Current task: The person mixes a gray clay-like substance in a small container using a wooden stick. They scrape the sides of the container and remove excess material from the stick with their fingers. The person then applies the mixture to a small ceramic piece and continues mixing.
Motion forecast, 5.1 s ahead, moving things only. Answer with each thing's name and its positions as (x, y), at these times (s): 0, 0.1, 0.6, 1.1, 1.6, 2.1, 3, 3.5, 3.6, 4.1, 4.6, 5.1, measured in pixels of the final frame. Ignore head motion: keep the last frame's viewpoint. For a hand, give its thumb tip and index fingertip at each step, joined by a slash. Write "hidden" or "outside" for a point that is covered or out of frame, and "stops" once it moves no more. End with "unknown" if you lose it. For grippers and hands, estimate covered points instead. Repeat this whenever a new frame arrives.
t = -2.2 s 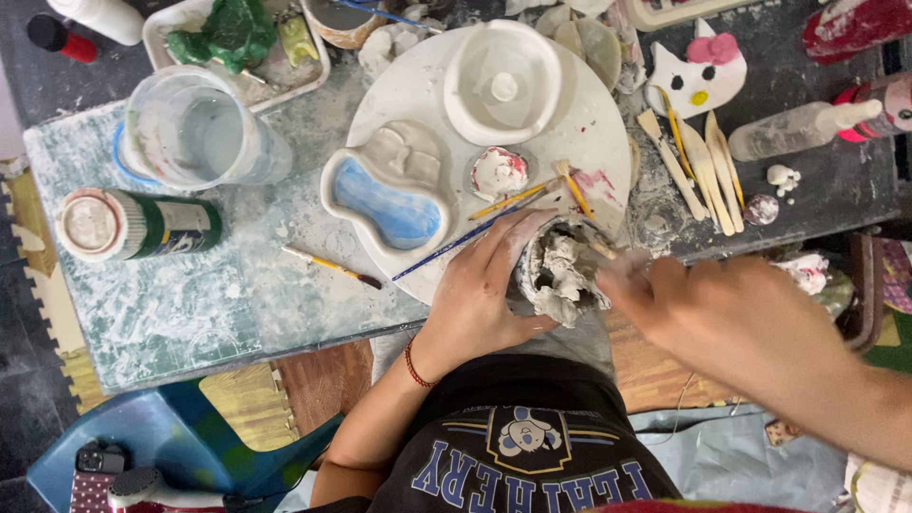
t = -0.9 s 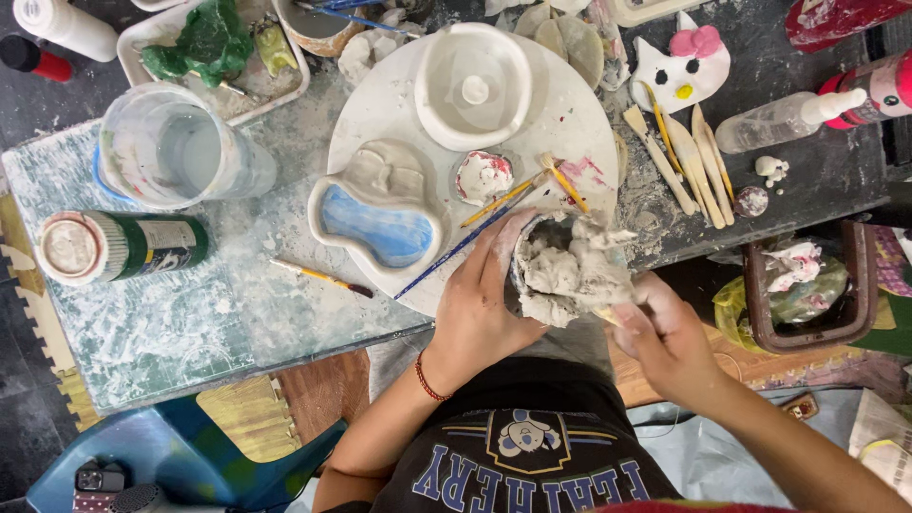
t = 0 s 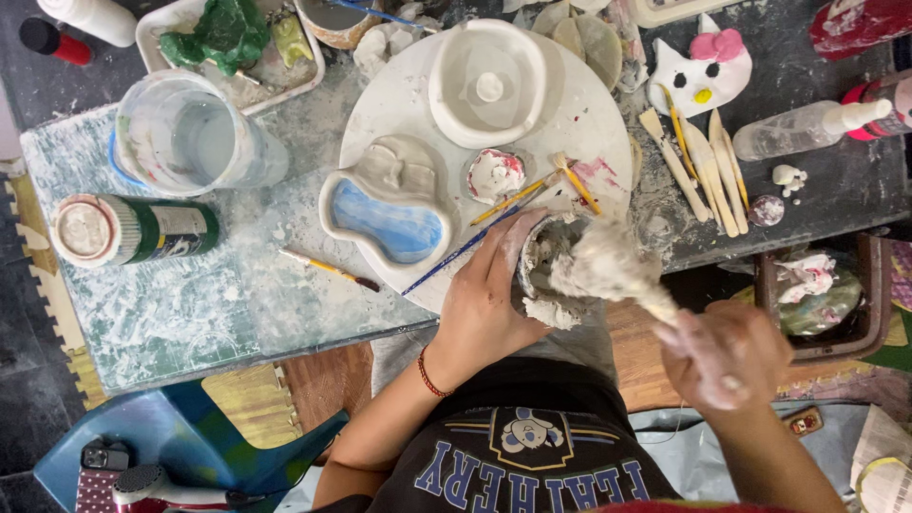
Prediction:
wooden mixing stick: (653, 299) (636, 296) (611, 303) (614, 299) (658, 331) (662, 349) (629, 303) (644, 308) (655, 314) (672, 284) (695, 289) (643, 253)
left hand: (557, 310)/(537, 210) (561, 311)/(536, 212) (560, 307)/(537, 207) (563, 299)/(536, 205) (565, 297)/(533, 205) (527, 305)/(538, 199) (562, 307)/(541, 210) (568, 305)/(545, 208) (565, 304)/(546, 209) (559, 313)/(521, 225) (556, 319)/(523, 218) (550, 322)/(542, 217)
right hand: (655, 318)/(684, 311) (637, 311)/(656, 308) (627, 325)/(639, 311) (630, 319)/(636, 303) (672, 353)/(685, 347) (682, 366)/(685, 358) (641, 319)/(663, 308) (663, 329)/(678, 319) (676, 339)/(692, 330) (697, 312)/(733, 291) (730, 304)/(745, 297) (697, 238)/(683, 251)

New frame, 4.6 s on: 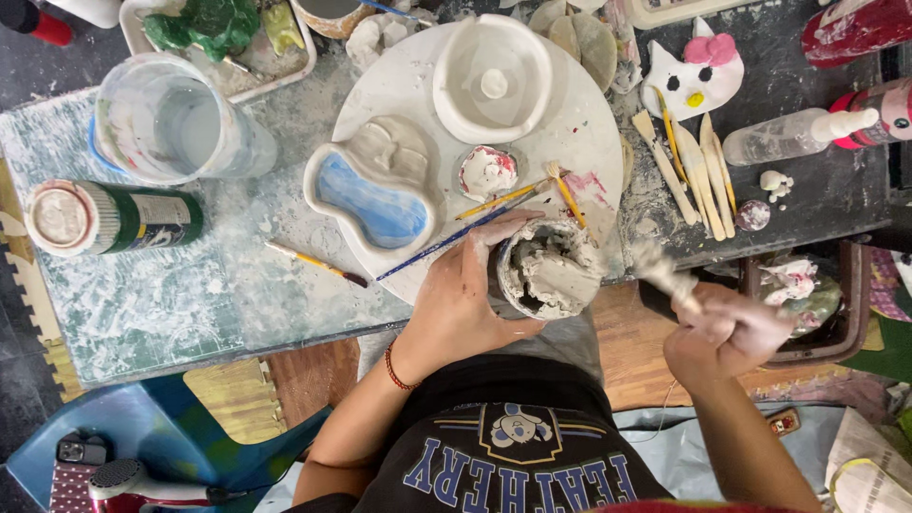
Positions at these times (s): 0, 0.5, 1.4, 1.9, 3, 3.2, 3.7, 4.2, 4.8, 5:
small cup of gray clay: (546, 269) (547, 269) (550, 273) (550, 281) (529, 289) (525, 291) (525, 292) (526, 293) (537, 288) (547, 285)
wooden mixing stick: (680, 291) (629, 254) (599, 252) (641, 264) (571, 280) (578, 282) (615, 276) (645, 278) (655, 296) (664, 295)
left hand: (541, 318)/(510, 217) (535, 321)/(529, 216) (537, 330)/(535, 215) (530, 336)/(537, 223) (501, 341)/(516, 229) (495, 343)/(521, 236) (496, 346)/(521, 234) (499, 344)/(522, 233) (517, 340)/(520, 231) (534, 333)/(527, 225)
right hand: (713, 307)/(729, 299) (682, 240)/(668, 253) (628, 242)/(634, 228) (678, 262)/(687, 247) (584, 246)/(609, 260) (596, 241)/(621, 257) (639, 241)/(669, 255) (697, 267)/(736, 280) (708, 306)/(740, 333) (714, 312)/(746, 342)

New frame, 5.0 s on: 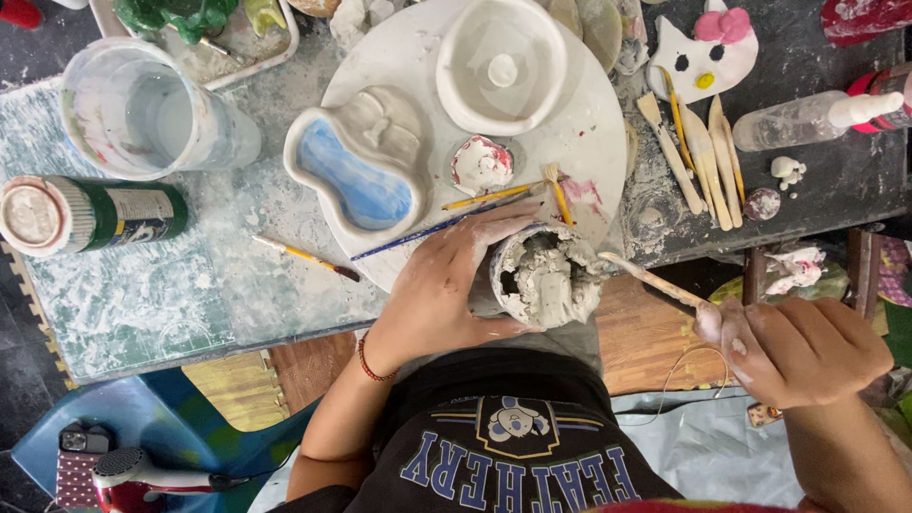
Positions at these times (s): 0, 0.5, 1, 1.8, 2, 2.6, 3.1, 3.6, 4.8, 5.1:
small cup of gray clay: (543, 278) (572, 251) (582, 240) (581, 241) (592, 246) (588, 248) (580, 251) stops
wooden mixing stick: (664, 285) (683, 276) (689, 287) (619, 241) (633, 245) (710, 259) (697, 246) (621, 253) (610, 271) (639, 283)
left hand: (529, 327)/(522, 216) (569, 304)/(537, 198) (578, 294)/(540, 193) (580, 298)/(564, 186) (586, 299)/(568, 186) (587, 304)/(560, 196) (588, 308)/(549, 199) stops
right hand: (715, 303)/(747, 334) (745, 300)/(747, 312) (750, 312)/(771, 321) (652, 271)/(677, 288) (674, 274)/(705, 293) (763, 342)/(788, 341) (728, 329)/(768, 315) (673, 299)/(718, 311) (683, 291)/(674, 314) (704, 345)/(708, 348)

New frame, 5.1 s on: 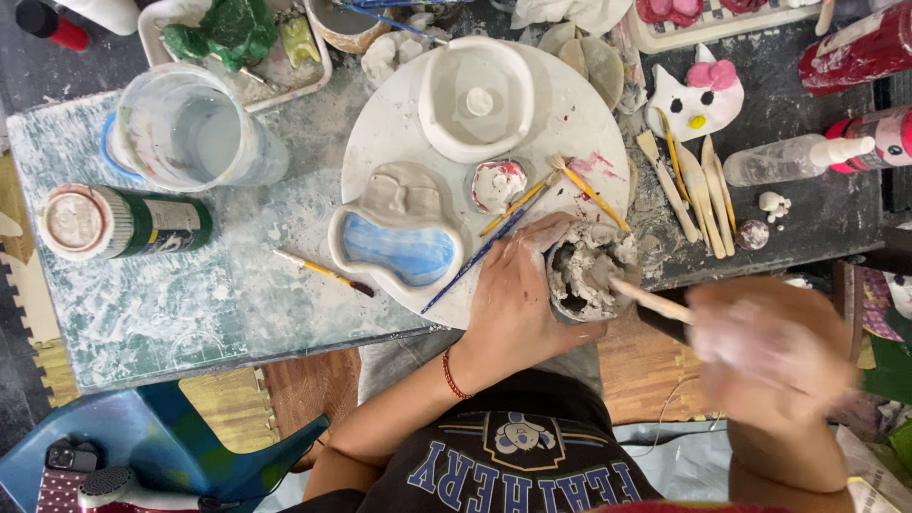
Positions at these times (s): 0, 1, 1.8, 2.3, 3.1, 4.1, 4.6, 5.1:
small cup of gray clay: (591, 272) (596, 270) (599, 267) (597, 268) (599, 261) (597, 266) (606, 272) (611, 279)
wooden mixing stick: (654, 301) (620, 312) (713, 337) (637, 276) (584, 312) (629, 329) (666, 282) (700, 316)
right hand: (716, 359)/(720, 362) (666, 366)/(687, 366) (675, 369)/(696, 380) (683, 315)/(688, 322) (591, 412)/(599, 386) (664, 413)/(643, 402) (714, 346)/(706, 342) (752, 427)/(741, 420)

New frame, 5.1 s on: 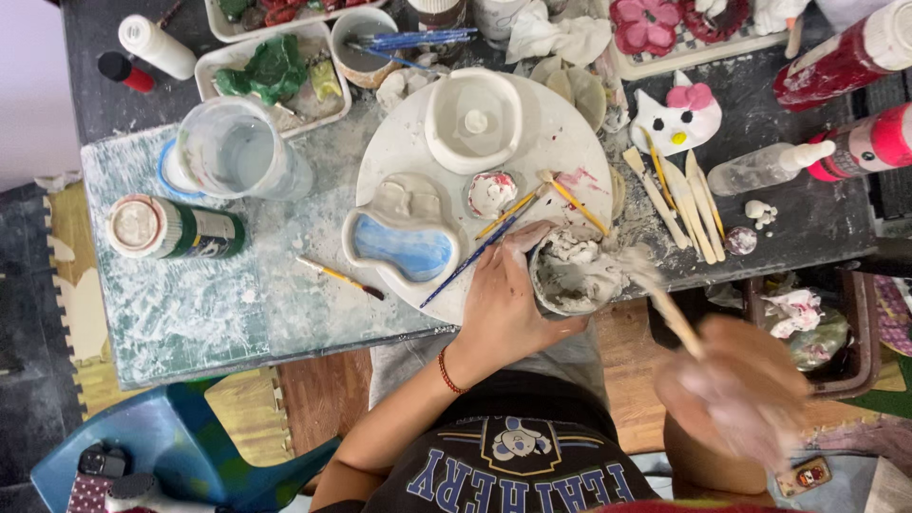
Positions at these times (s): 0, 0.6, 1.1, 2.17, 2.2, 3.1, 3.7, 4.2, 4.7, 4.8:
small cup of gray clay: (576, 272) (575, 270) (571, 268) (565, 275) (563, 276) (483, 329) stops
wooden mixing stick: (673, 315) (589, 321) (679, 318) (597, 271) (597, 273) (550, 326) stops
small red-stained cap of white clay: (492, 194) (492, 194) (492, 194) (492, 194) (492, 194) (530, 209) (509, 281) (463, 283) (515, 185) (511, 193)
left hand: (583, 318)/(540, 226) (583, 323)/(545, 227) (577, 321)/(536, 228) (566, 324)/(533, 228) (563, 327)/(531, 228) (455, 226)/(443, 185) (502, 275)/(491, 246) (465, 277)/(450, 255) (498, 192)/(502, 169) (493, 200)/(500, 168)
right hand: (727, 421)/(719, 417) (623, 371)/(631, 391) (826, 388)/(778, 352) (641, 294)/(644, 285) (642, 283)/(644, 275) (542, 194)/(566, 182) (528, 274)/(539, 253) (518, 311)/(507, 287) (534, 276)/(531, 254) (541, 275)/(531, 255)

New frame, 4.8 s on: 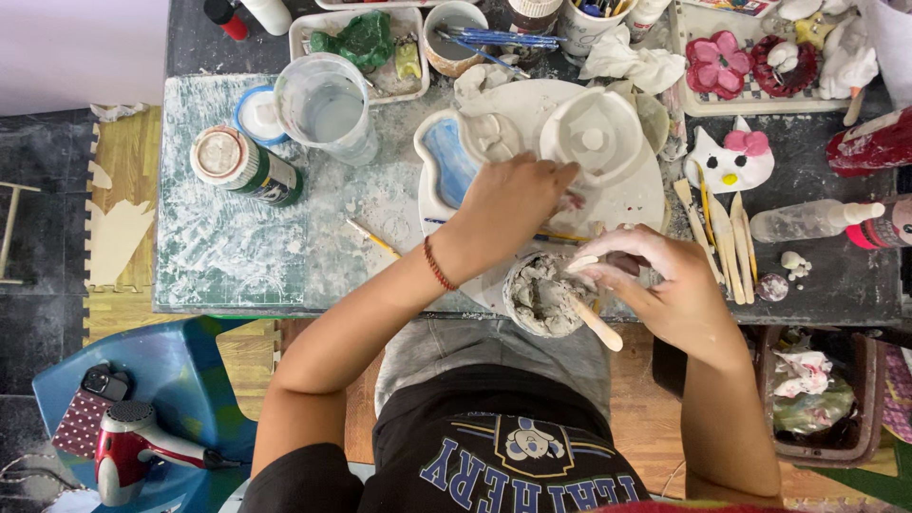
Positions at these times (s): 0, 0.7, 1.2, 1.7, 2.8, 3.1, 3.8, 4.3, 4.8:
small cup of gray clay: (546, 295) (546, 295) (546, 295) (546, 295) (546, 295) (586, 266) (590, 265) (591, 267) (585, 271)
wooden mixing stick: (594, 322) (594, 322) (594, 322) (594, 322) (594, 322) (634, 299) (596, 245) (587, 246) (587, 246)
small red-stained cap of white clay: (571, 197) (547, 192) stops
left hand: (554, 200)/(568, 171) (579, 301)/(565, 270) (535, 288)/(548, 261) (556, 302)/(552, 270) (570, 292)/(576, 268) (577, 301)/(590, 277) (582, 292)/(573, 264) (553, 292)/(563, 264) (553, 296)/(570, 268)
right hand: (592, 275)/(589, 252) (599, 282)/(608, 268) (584, 287)/(585, 262) (582, 297)/(590, 273) (618, 238)/(624, 221) (610, 292)/(616, 282) (607, 254)/(616, 231) (615, 279)/(631, 268) (599, 285)/(612, 271)

